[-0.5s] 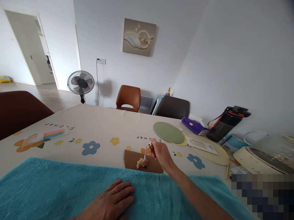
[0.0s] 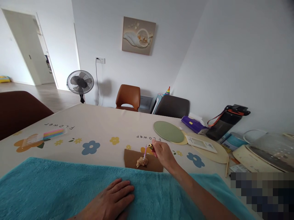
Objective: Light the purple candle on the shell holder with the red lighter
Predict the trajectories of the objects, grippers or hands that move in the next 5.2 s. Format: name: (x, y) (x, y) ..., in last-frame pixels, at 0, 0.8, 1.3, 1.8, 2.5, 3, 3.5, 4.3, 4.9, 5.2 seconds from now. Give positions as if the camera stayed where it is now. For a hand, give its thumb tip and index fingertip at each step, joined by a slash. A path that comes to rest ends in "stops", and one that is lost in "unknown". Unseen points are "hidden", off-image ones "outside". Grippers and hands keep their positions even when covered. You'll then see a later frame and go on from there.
red lighter: (153, 149) (155, 150) (152, 149) (158, 151) (191, 159) outside (225, 133) (161, 146) (155, 150) (154, 150)
left hand: (126, 210)/(137, 197) (125, 209)/(137, 198) (123, 209)/(137, 198) (123, 210)/(136, 198) (125, 213)/(138, 199) (124, 214)/(139, 201) (124, 214)/(137, 200) (127, 136)/(131, 132) (126, 139)/(131, 137) (128, 141)/(135, 138)
right hand: (152, 139)/(156, 153) (155, 139)/(153, 153) (152, 140)/(154, 153) (159, 137)/(154, 152) (194, 143)/(204, 151) (267, 126)/(257, 149) unknown

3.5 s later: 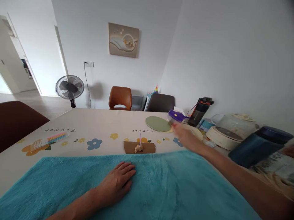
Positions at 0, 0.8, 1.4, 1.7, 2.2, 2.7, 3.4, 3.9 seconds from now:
red lighter: (186, 115) (152, 133) (147, 137) stops
left hand: (130, 182)/(138, 172) (125, 129)/(128, 127) (124, 132)/(128, 131) (127, 133)/(132, 130) stops

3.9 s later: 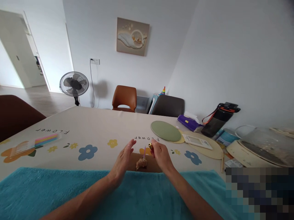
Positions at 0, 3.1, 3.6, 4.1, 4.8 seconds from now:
red lighter: (152, 149) (180, 182) (229, 143) outside (178, 171)
left hand: (129, 143)/(134, 139) (126, 145)/(128, 141) stops
right hand: (153, 138)/(154, 152) (195, 166)/(201, 182) (215, 155)/(211, 161) (234, 158)/(211, 160) (177, 155)/(172, 169)

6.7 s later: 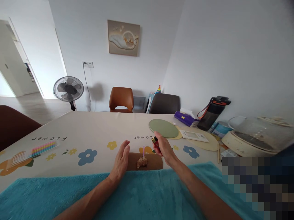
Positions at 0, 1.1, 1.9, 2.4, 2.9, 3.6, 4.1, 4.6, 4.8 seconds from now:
red lighter: (156, 143) (149, 146) (149, 148) (149, 147) (159, 144) (177, 142) (183, 147) (179, 138) (177, 136)
right hand: (154, 134)/(155, 146) (149, 139)/(155, 149) (148, 140)/(154, 151) (148, 140)/(153, 151) (159, 133)/(157, 146) (185, 130)/(171, 144) (192, 137)/(176, 148) (187, 125)/(173, 141) (184, 123)/(172, 139)

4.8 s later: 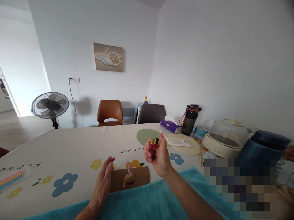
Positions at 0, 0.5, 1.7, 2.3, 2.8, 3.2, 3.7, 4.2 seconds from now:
red lighter: (154, 146) (148, 146) (147, 144) (147, 144) (149, 144) (149, 144) (150, 144) (156, 130)
right hand: (159, 132)/(150, 149) (155, 132)/(146, 145) (148, 138)/(145, 142) (148, 137)/(143, 143) (149, 135)/(144, 140) (149, 136)/(146, 140) (149, 137)/(147, 140) (157, 121)/(151, 127)

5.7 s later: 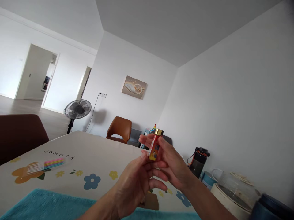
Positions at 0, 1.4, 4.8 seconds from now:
red lighter: (155, 145) (155, 151) (147, 120)
left hand: (147, 150)/(163, 160) (151, 163)/(151, 155) unknown
right hand: (159, 136)/(148, 137) (160, 145)/(152, 139) (147, 110)/(149, 117)

